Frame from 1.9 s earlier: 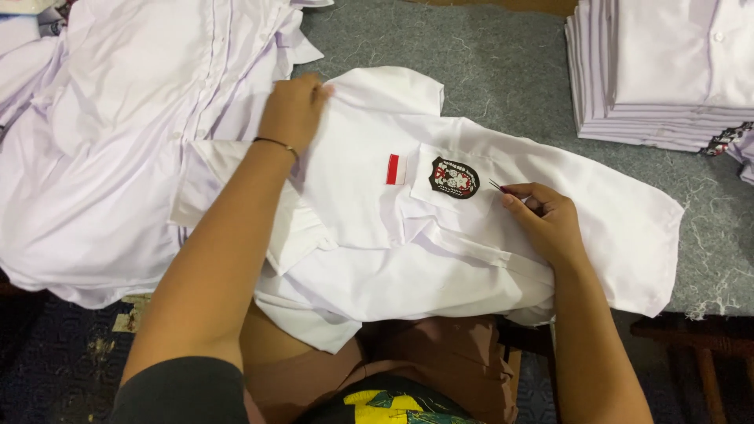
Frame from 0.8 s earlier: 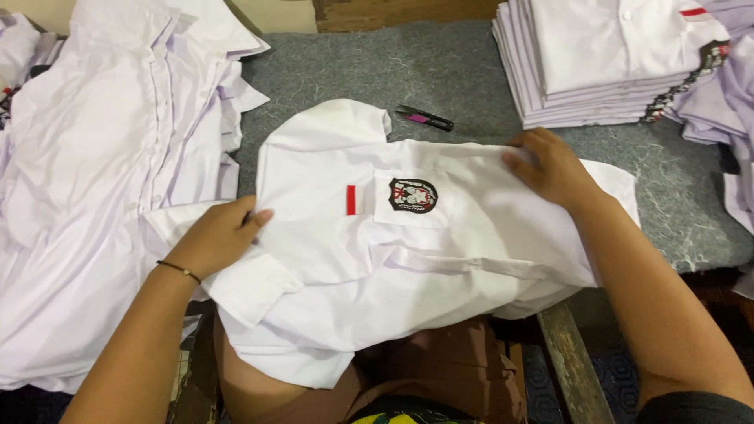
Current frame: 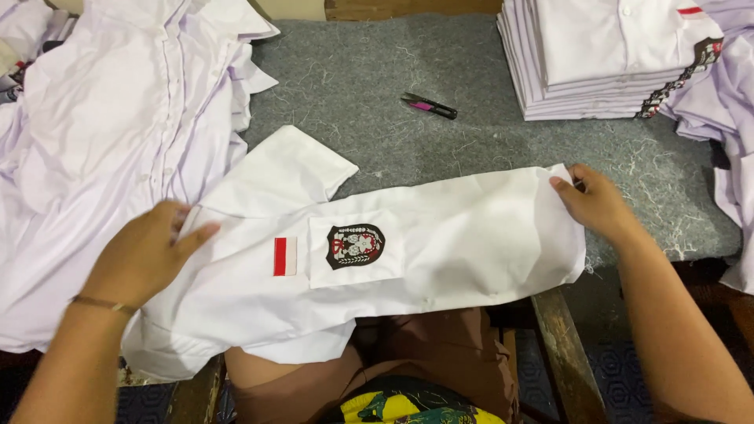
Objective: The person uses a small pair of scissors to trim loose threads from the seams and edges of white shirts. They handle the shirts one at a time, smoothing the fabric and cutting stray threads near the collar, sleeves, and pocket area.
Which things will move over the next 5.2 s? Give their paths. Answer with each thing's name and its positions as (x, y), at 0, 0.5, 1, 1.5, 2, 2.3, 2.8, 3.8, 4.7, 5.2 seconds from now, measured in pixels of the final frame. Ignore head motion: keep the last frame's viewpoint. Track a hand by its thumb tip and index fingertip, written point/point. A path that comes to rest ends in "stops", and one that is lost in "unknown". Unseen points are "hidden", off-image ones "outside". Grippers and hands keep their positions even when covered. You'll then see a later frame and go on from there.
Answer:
white shirt with pocket crest and flag patch: (353, 265) (381, 241) (372, 251) stops
left hand: (218, 227)/(191, 226) (206, 141)/(186, 143) (361, 176)/(352, 138) (400, 226)/(371, 174) (397, 225)/(369, 175) (400, 225)/(372, 176) (393, 226)/(368, 181) (413, 250)/(419, 243) (407, 250)/(417, 243) (407, 253)/(419, 242)
right hand: (555, 179)/(563, 193) (606, 139)/(603, 134) (441, 183)/(440, 168) (417, 175)/(419, 174) (492, 134)/(513, 91) (430, 196)/(425, 165) (544, 190)/(551, 164) (405, 196)/(392, 188) (467, 173)/(465, 142) (502, 176)/(515, 141)

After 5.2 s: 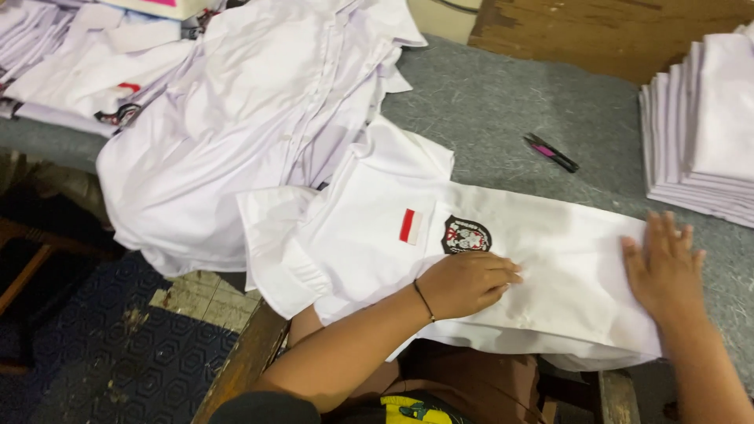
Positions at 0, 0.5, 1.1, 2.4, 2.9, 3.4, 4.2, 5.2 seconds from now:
white shirt with pocket crest and flag patch: (442, 253) (442, 253) (442, 253) (454, 273) (511, 307) (479, 258) (484, 261) (484, 267)
left hand: (504, 287)/(519, 281) (502, 288)/(519, 282) (502, 278)/(495, 235) (350, 194)/(337, 190) (330, 183)/(347, 162) (361, 170)/(358, 131) (242, 214)/(289, 185) (348, 208)/(330, 207)
right hand: (623, 246)/(645, 215) (624, 283)/(640, 250) (593, 289)/(603, 254) (674, 294)/(673, 291) unknown

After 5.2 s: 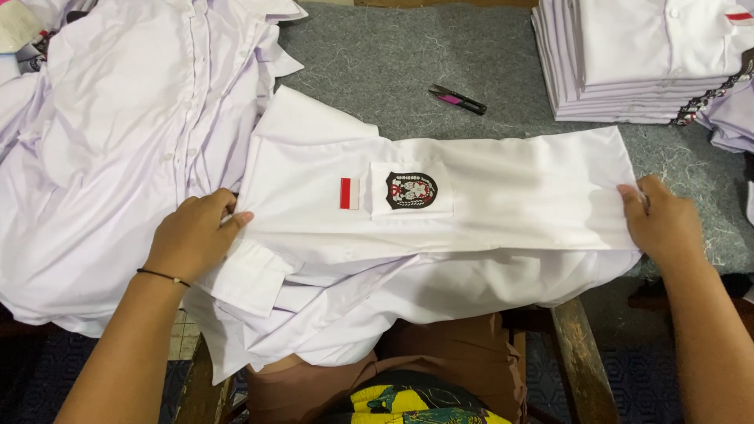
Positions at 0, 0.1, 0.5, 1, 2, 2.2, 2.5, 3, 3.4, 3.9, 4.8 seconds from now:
white shirt with pocket crest and flag patch: (406, 236) (406, 236) (408, 234) (408, 234) (412, 233) (412, 231) (412, 234) (412, 234) (412, 234) (410, 238) (412, 255)
left hand: (248, 216)/(231, 220) (251, 219)/(234, 221) (372, 190)/(372, 155) (407, 186)/(392, 149) (279, 136)/(269, 130) (283, 145)/(273, 118) (319, 152)/(320, 133) (323, 159)/(323, 138) (321, 162)/(322, 140) (411, 292)/(407, 264) (471, 344)/(482, 322)
right hand: (626, 190)/(640, 199) (621, 191)/(636, 198) (500, 175)/(507, 151) (522, 159)/(531, 132) (614, 133)/(622, 143) (601, 142)/(606, 136) (479, 187)/(475, 154) (617, 163)/(635, 142) (557, 188)/(559, 155) (560, 254)/(568, 254) (558, 256)/(554, 238)

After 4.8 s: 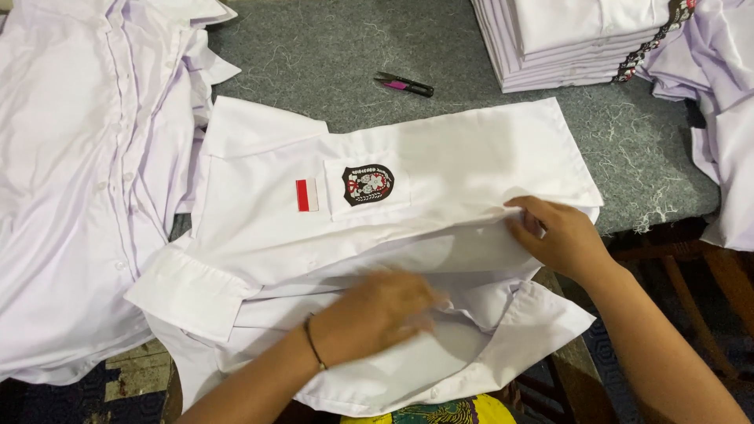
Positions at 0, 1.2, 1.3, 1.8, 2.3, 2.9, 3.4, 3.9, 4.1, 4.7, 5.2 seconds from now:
black and pink thread snips: (404, 85) (404, 85) (404, 85) (404, 85) (404, 85) (404, 85) (404, 85) (404, 85) (404, 85) (398, 83) (433, 66)
left hand: (433, 331)/(442, 307) (375, 263)/(381, 259) (375, 263)/(381, 259) (373, 263)/(380, 261) (373, 263)/(380, 260) (372, 263)/(379, 261) (376, 264)/(383, 256) (345, 220)/(329, 180) (307, 223)/(288, 184) (224, 190)/(186, 152) (207, 188)/(188, 168)
right hand: (516, 227)/(510, 210) (563, 193)/(591, 171) (540, 183)/(568, 162) (466, 193)/(458, 162) (453, 214)/(455, 206) (525, 176)/(522, 172) (521, 164)/(509, 154) (369, 197)/(361, 160) (458, 155)/(454, 123) (400, 95)/(411, 78) (440, 71)/(443, 76)

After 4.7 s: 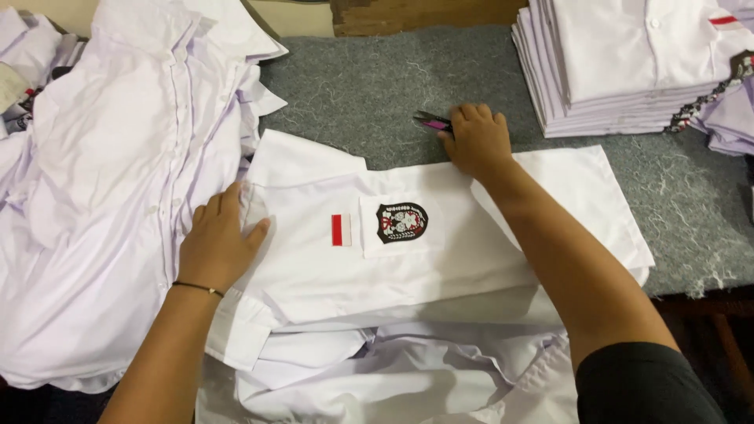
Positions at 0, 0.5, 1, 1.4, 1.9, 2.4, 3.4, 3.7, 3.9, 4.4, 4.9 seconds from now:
white shirt with pocket crest and flag patch: (406, 283) (409, 284) (400, 264) (397, 249) (400, 253) (402, 242) (410, 233) (416, 233) stops
black and pink thread snips: (441, 124) (479, 111) (508, 113) (516, 122) (499, 377) (625, 273) (372, 112) (375, 123) (370, 131) (365, 136) (361, 133)
left hand: (267, 224)/(236, 185) (252, 221)/(236, 199) (219, 165)/(208, 183) (239, 182)/(234, 147) (252, 389)/(289, 359) (204, 304)/(215, 275) (327, 151)/(323, 133) (331, 142)/(333, 131) (339, 141)/(342, 133) (333, 137)/(340, 142) (332, 135)/(345, 140)
right hand: (442, 135)/(454, 119) (486, 118)/(488, 122) (500, 136)/(511, 134) (509, 126)/(518, 145) (517, 421)/(492, 373) (600, 292)/(603, 281) (361, 115)/(361, 141) (370, 118)/(367, 121) (365, 129)/(370, 124) (364, 135)/(366, 128) (359, 132)/(362, 124)

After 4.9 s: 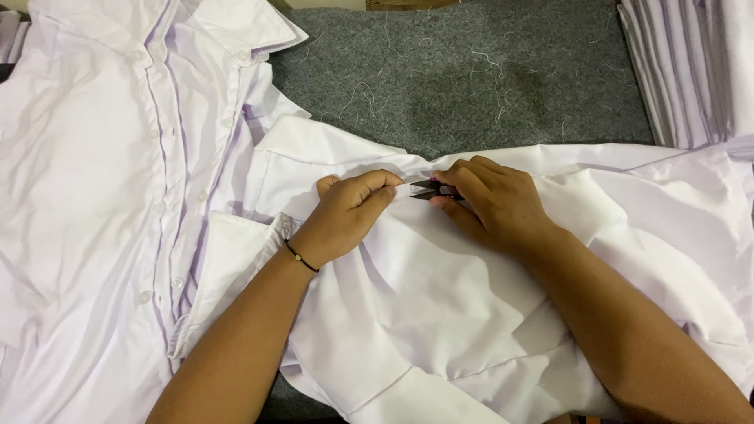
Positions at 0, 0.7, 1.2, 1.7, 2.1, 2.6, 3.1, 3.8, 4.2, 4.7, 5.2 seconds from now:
white shirt with pocket crest and flag patch: (471, 273) (470, 275) (465, 299) (458, 317) (481, 297) (478, 276) (463, 271) (457, 267) stops
black and pink thread snips: (436, 190) (434, 195) (450, 176) (449, 177) (468, 178) (486, 176) (458, 188) (448, 193) (444, 194) (438, 201) (437, 199)
left hand: (390, 188)/(405, 191) (409, 205)/(411, 194) (321, 224)/(312, 180) (230, 287)/(221, 266) (362, 222)/(365, 198) (421, 196)/(419, 171) (402, 173)/(407, 165) stops
right hand: (436, 194)/(438, 179) (436, 196)/(438, 188) (459, 179)/(446, 164) (459, 181)/(448, 171) (492, 181)/(461, 175) (508, 180)/(478, 164) (456, 193)/(453, 169) (449, 196)/(448, 178) (444, 197)/(448, 181) stops

